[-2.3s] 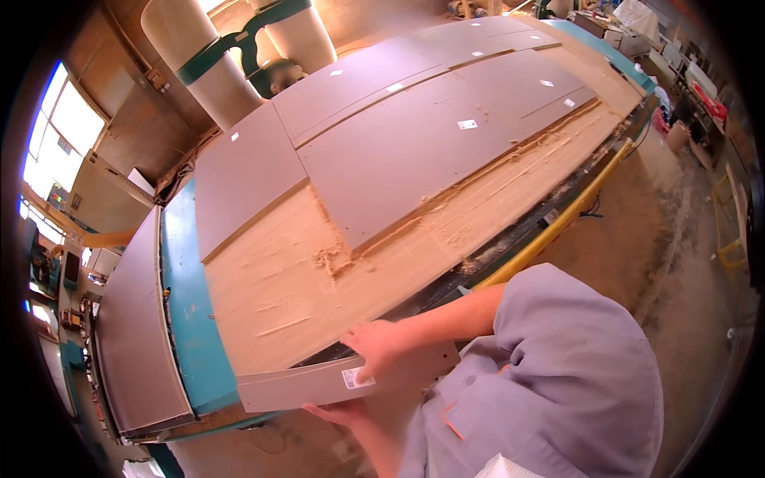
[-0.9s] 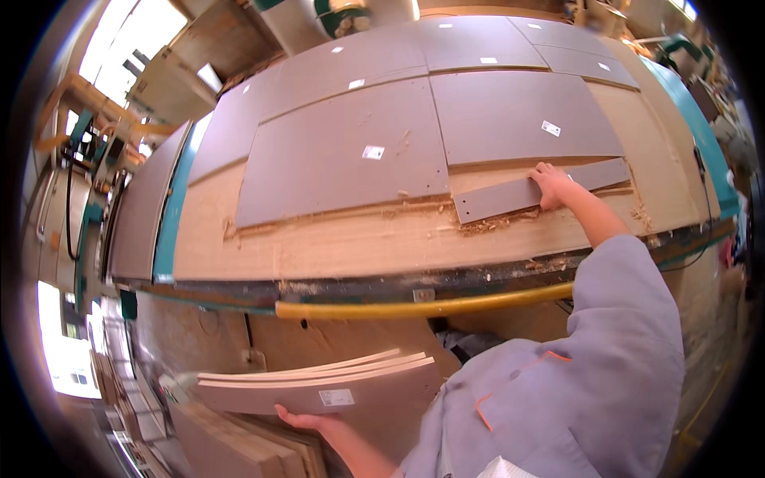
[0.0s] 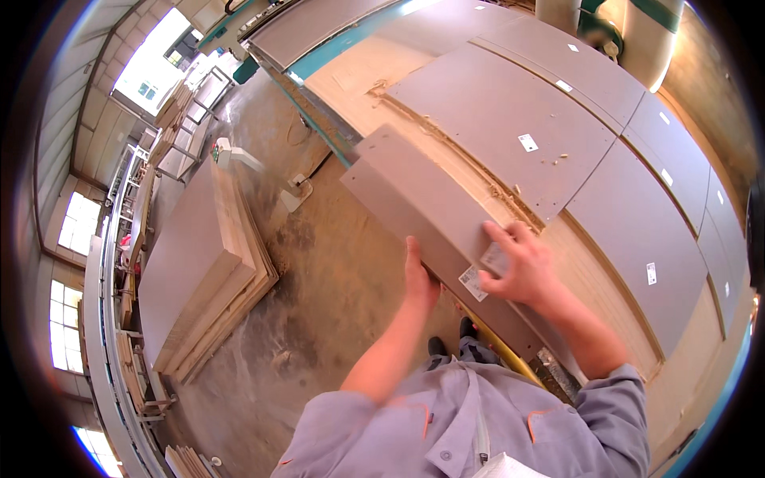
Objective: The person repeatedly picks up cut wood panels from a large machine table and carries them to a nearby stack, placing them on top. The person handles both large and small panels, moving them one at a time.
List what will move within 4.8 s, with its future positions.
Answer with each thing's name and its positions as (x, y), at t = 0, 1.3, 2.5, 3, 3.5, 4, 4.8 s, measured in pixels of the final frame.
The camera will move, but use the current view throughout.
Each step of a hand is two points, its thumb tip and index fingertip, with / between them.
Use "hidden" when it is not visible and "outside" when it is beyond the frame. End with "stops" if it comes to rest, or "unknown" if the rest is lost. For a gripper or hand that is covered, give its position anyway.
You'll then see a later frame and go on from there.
bundle of narrow wood panels: (440, 263) (464, 252) (490, 255) (465, 242) (458, 236) (460, 234) (320, 315)
narrow labelled wood panel: (663, 177) (658, 173) (514, 188) hidden hidden hidden hidden
long thin wood strip: (552, 81) (552, 81) (552, 81) (557, 86) (556, 83) (552, 100) (467, 155)
left hand: (407, 238)/(431, 229) (430, 222)/(439, 212) (459, 218)/(471, 216) (429, 234)/(441, 227) (422, 229)/(435, 221) (418, 233)/(435, 221) (284, 330)/(300, 310)
right hand: (489, 272)/(494, 226) (668, 196)/(675, 182) (533, 233)/(538, 200) (611, 133)/(614, 118) (615, 124)/(620, 122) (610, 171)/(609, 178) (502, 260)/(512, 238)

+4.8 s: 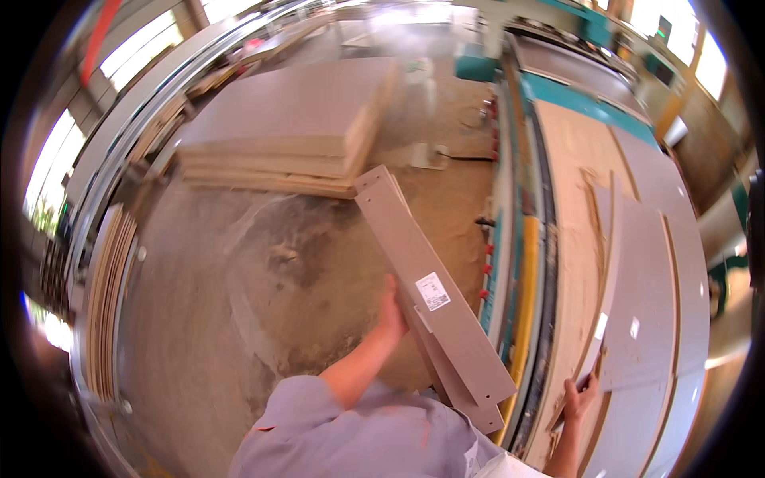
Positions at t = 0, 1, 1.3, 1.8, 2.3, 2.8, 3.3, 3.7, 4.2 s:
bundle of narrow wood panels: (430, 296) (189, 258) (176, 259) (144, 250) (125, 230) (120, 214) (116, 185) (124, 166) (137, 142)
long thin wood strip: (608, 293) (181, 233) (160, 218) (186, 173) (164, 138) (168, 122) (167, 120) (164, 115) (174, 103)
left hand: (388, 277)/(412, 273) (173, 268)/(180, 256) (159, 278)/(162, 267) (129, 266)/(130, 257) (110, 242)/(111, 237) (107, 223)/(108, 221) (106, 190)/(108, 189) (114, 170)/(116, 168) (130, 143)/(130, 144)
right hand: (570, 383)/(585, 375) (220, 240)/(222, 228) (188, 204)/(190, 207) (196, 177)/(200, 175) (166, 151)/(169, 149) (165, 147)/(169, 144) (163, 139)/(167, 137) (162, 128)/(166, 122) (173, 113)/(177, 108)

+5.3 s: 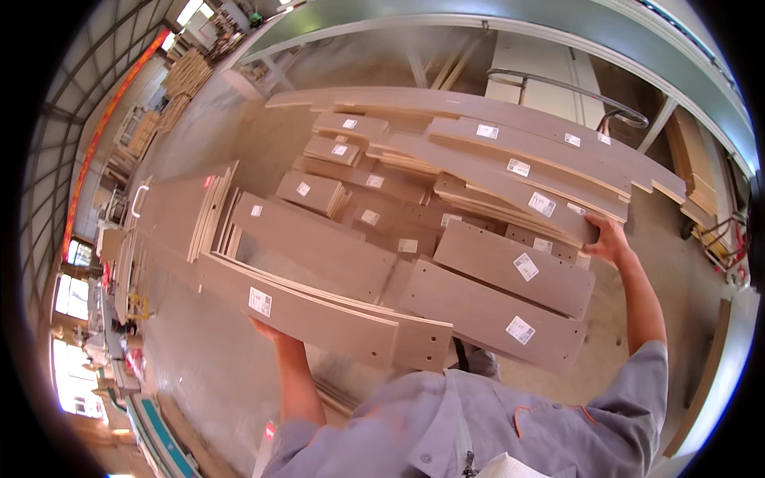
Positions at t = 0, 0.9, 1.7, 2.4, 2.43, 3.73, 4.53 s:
bundle of narrow wood panels: (311, 317) (356, 322) (295, 304) (311, 315) (309, 315) (244, 270) (257, 224)
narrow labelled wood panel: hidden hidden (294, 287) (542, 181) (557, 173) (345, 111) (359, 126)
long thin wood strip: (493, 180) (507, 204) (507, 204) hidden hidden hidden hidden
left hand: (248, 305)/(258, 281) (294, 331)/(306, 305) (258, 303)/(270, 282) (243, 304)/(260, 282) (243, 305)/(259, 282) (200, 265)/(211, 251) (220, 220)/(232, 211)
right hand: (589, 248)/(588, 217) (464, 306)/(451, 262) (326, 332)/(311, 296) (566, 310)/(588, 270) (572, 306)/(595, 267) (383, 136)/(377, 117) (305, 159)/(305, 143)

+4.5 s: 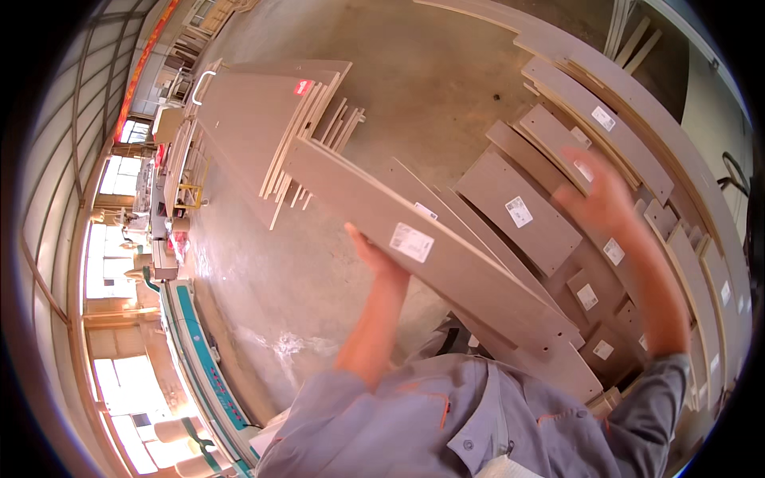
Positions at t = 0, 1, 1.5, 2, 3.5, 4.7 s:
bundle of narrow wood panels: (424, 247) (434, 229) (443, 220) (445, 230) (510, 266) (497, 284)
short narrow wood panel: hidden hidden hidden hidden (601, 265) (728, 265)
left hand: (349, 222)/(371, 198) (368, 192)/(399, 175) (379, 178)/(411, 159) (386, 182)/(409, 167) (475, 222)/(504, 213) (449, 249)/(467, 231)
right hand: (568, 193)/(570, 151) (731, 259)/(719, 206) unknown

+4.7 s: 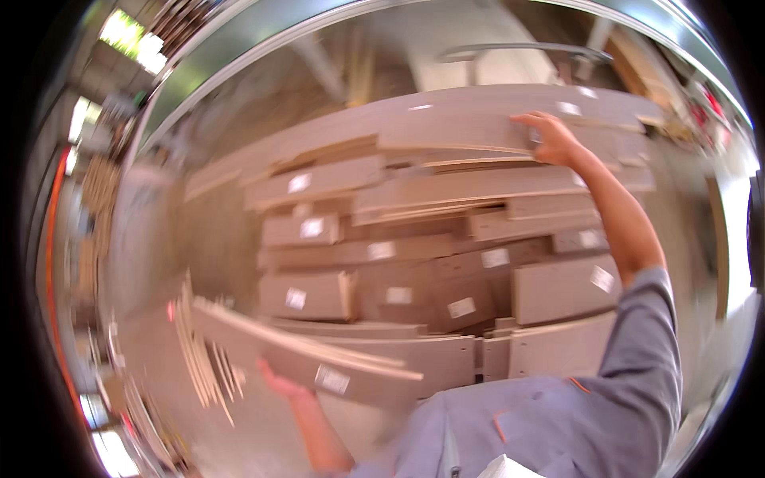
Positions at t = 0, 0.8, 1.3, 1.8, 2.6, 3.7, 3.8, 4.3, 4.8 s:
bundle of narrow wood panels: (311, 358) (307, 349) (287, 314) (313, 306) (293, 284) (289, 180) stops
short narrow wood panel: (466, 131) (290, 192) (273, 219) hidden hidden hidden hidden hidden hidden
short narrow wood panel: hidden hidden hidden (252, 219) (279, 197) hidden hidden hidden hidden
left hand: (258, 365)/(270, 346) (262, 355)/(274, 343) (245, 325)/(255, 306) (258, 313)/(275, 300) (253, 294)/(266, 280) (335, 336)/(319, 325) (341, 341)/(324, 330) (410, 419)/(402, 402) (328, 476)/(317, 469)
right hand: (533, 148)/(509, 121) (328, 191)/(311, 174) (291, 327)/(265, 291) (312, 226)/(289, 202) (296, 242)/(272, 210) (351, 172)/(326, 141) (382, 182)/(359, 145) (398, 384)/(373, 360) outside

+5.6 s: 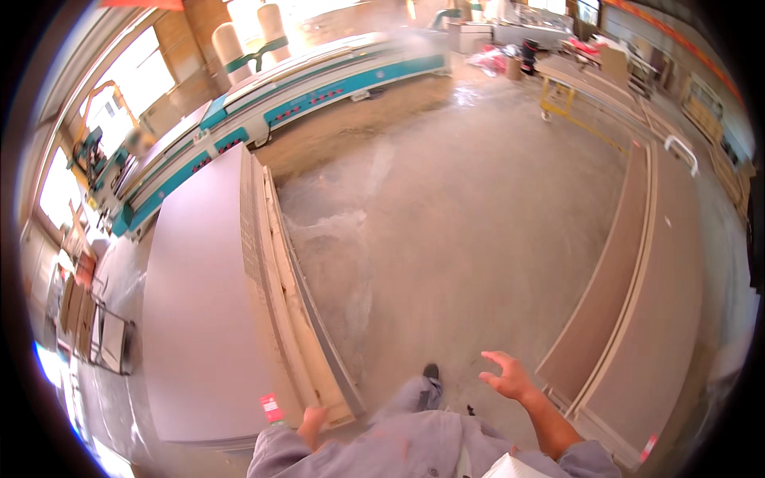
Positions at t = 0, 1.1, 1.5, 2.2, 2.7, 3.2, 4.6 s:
left hand: (334, 417)/(330, 420) (370, 253)/(369, 261) (348, 160)/(346, 166) (342, 139)/(340, 143) (351, 80)/(350, 84) (350, 82)/(350, 84) (336, 76)/(336, 80)
right hand: (486, 382)/(488, 362) (408, 134)/(404, 133) (393, 117)/(394, 120) (373, 76)/(373, 76) (380, 72)/(382, 73) (379, 58)/(379, 59) (348, 55)/(350, 55)

